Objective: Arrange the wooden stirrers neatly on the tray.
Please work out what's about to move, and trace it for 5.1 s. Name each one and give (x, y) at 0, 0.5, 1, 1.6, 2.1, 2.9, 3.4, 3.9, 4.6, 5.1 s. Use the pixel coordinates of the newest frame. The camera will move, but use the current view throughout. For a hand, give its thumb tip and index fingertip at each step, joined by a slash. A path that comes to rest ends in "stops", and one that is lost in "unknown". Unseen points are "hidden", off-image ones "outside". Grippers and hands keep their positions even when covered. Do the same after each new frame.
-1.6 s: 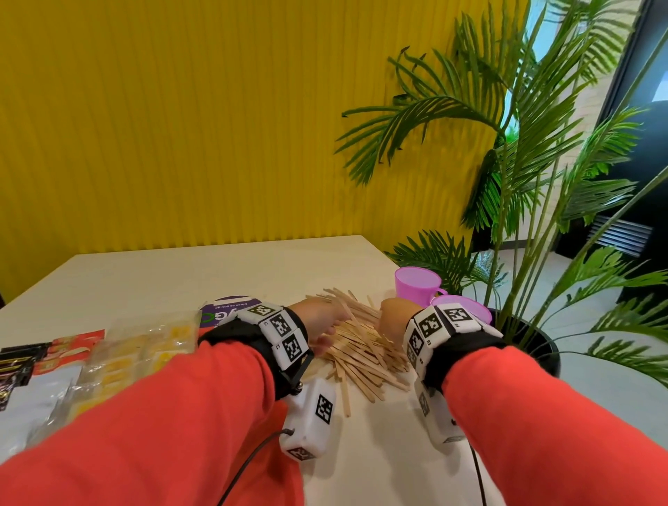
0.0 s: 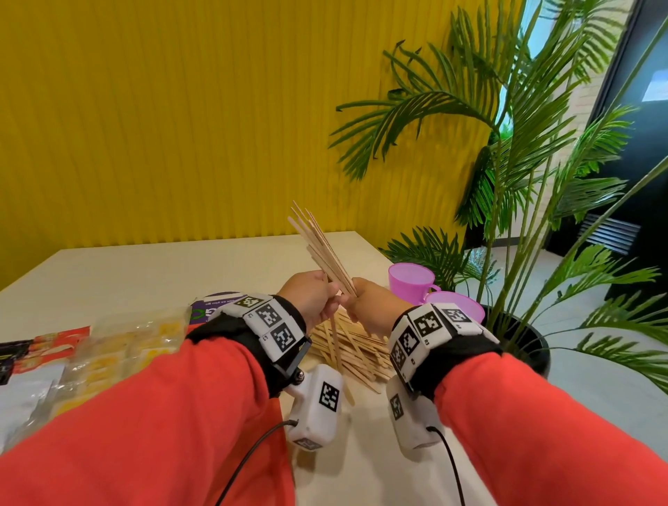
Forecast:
bundle of wooden stirrers: (330, 262) (357, 256) (332, 251) (342, 284) (393, 369) (406, 448) (414, 486) (415, 477) (414, 484) (407, 497)
left hand: (331, 288)/(343, 283) (324, 296)/(318, 296) (364, 258)/(383, 280) (375, 278)/(373, 335) (412, 407)/(433, 421) (386, 381)/(417, 326) (396, 418)/(453, 350) (428, 456)/(453, 341) (414, 422)/(450, 364) (428, 441)/(473, 459)
right hand: (340, 296)/(344, 297) (357, 290)/(357, 291) (339, 296)/(332, 304) (372, 291)/(368, 262) (354, 377)/(350, 343) (381, 421)/(374, 427) (376, 445)/(369, 446) (381, 445)/(369, 411) (371, 459)/(358, 420) outside/(368, 484)

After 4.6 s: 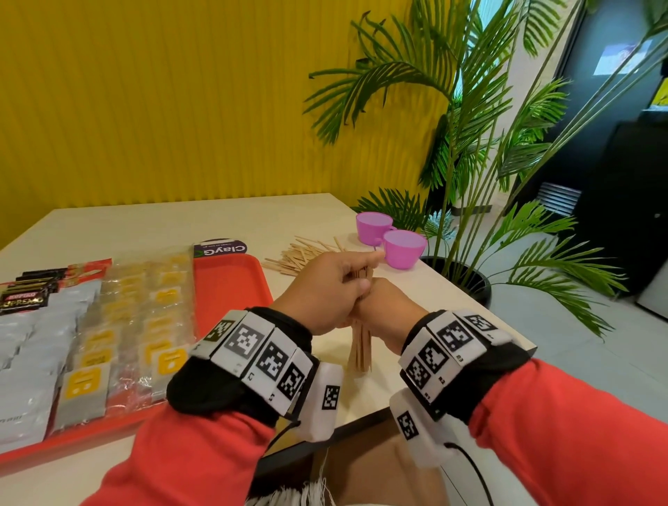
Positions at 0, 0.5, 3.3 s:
bundle of wooden stirrers: (362, 318) (358, 324) (205, 269)
left hand: (361, 278)/(385, 246) (370, 289)/(391, 286) (215, 283)/(217, 278)
right hand: (336, 308)/(329, 292) (327, 338)/(336, 331) (231, 299)/(224, 295)

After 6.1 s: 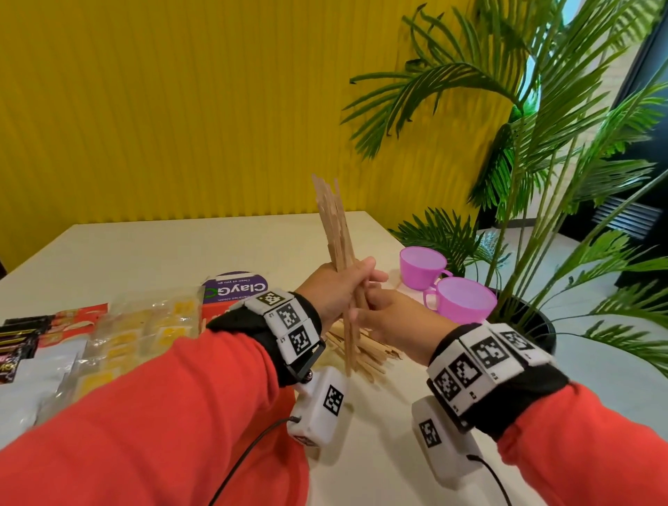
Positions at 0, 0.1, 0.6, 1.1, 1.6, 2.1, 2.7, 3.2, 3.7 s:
bundle of wooden stirrers: (342, 266) (339, 267) (412, 273) (418, 324) (409, 370) (372, 329) (271, 393) (260, 408) (255, 452)
left hand: (371, 258)/(388, 279) (368, 258)/(384, 287) (438, 328)/(430, 322) (484, 412)/(470, 370) (439, 412)/(439, 396) (402, 321)/(408, 325) (285, 358)/(290, 380) (216, 399)/(221, 356) (206, 453)/(223, 456)
right hand: (348, 309)/(339, 302) (366, 311)/(355, 308) (376, 224)/(386, 195) (389, 281)/(412, 294) (393, 289)/(404, 296) (398, 299)/(397, 307) (236, 402)/(243, 421) (221, 441)/(235, 460) (233, 486)/(217, 468)

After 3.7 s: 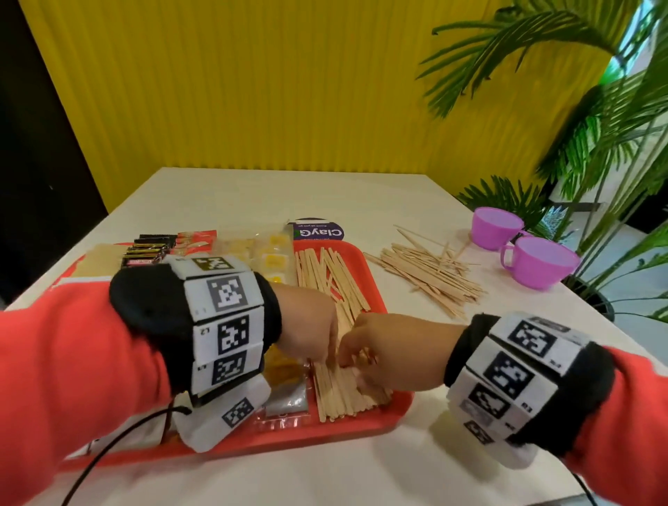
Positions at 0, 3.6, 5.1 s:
bundle of wooden stirrers: hidden (436, 257) (449, 223)
left hand: (330, 346)/(336, 353) (414, 233)/(400, 241) (441, 219)/(441, 207)
right hand: (352, 373)/(332, 362) (430, 253)/(435, 260) (436, 225)/(437, 229)

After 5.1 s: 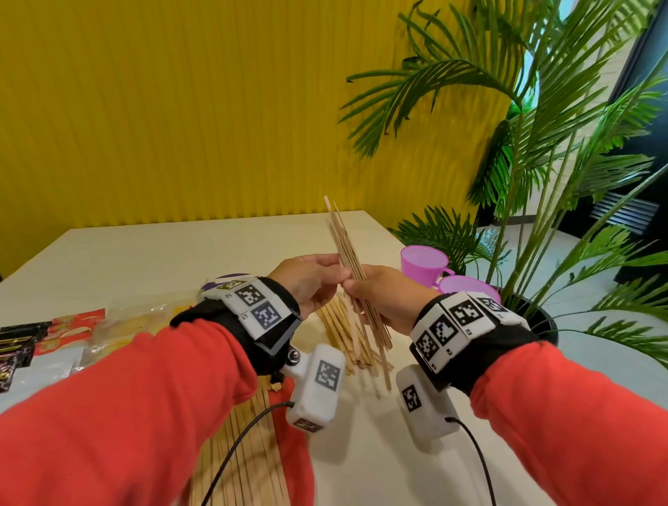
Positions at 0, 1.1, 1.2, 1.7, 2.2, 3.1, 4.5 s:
bundle of wooden stirrers: (357, 280) (334, 265) (322, 260) (311, 268) (307, 284) (303, 291) (307, 315)
single wooden stirrer: hidden hidden (374, 389) (367, 409) (366, 412) (365, 323) hidden
left hand: (349, 275)/(350, 261) (344, 251)/(353, 260) (336, 251)/(347, 262) (324, 258)/(331, 267) (317, 288)/(325, 284) (315, 305)/(326, 296) (329, 307)/(330, 301)
right hand: (344, 282)/(342, 289) (339, 301)/(317, 287) (347, 308)/(326, 300) (376, 417)/(392, 408) (381, 425)/(374, 401) (372, 339)/(366, 342) (333, 256)/(303, 197)

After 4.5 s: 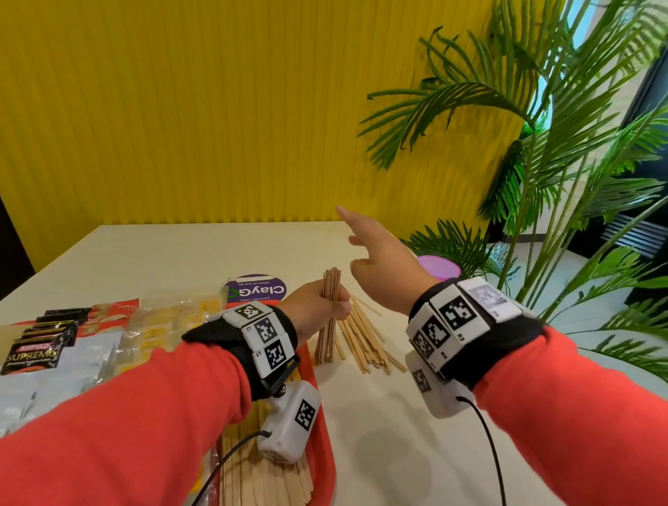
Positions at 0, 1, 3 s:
bundle of wooden stirrers: (329, 314) (326, 300) (258, 346)
left hand: (349, 307)/(351, 302) (337, 296)/(348, 294) (247, 331)/(240, 341)
right hand: (358, 259)/(333, 204) (335, 247)/(321, 259) (276, 349)/(269, 336)

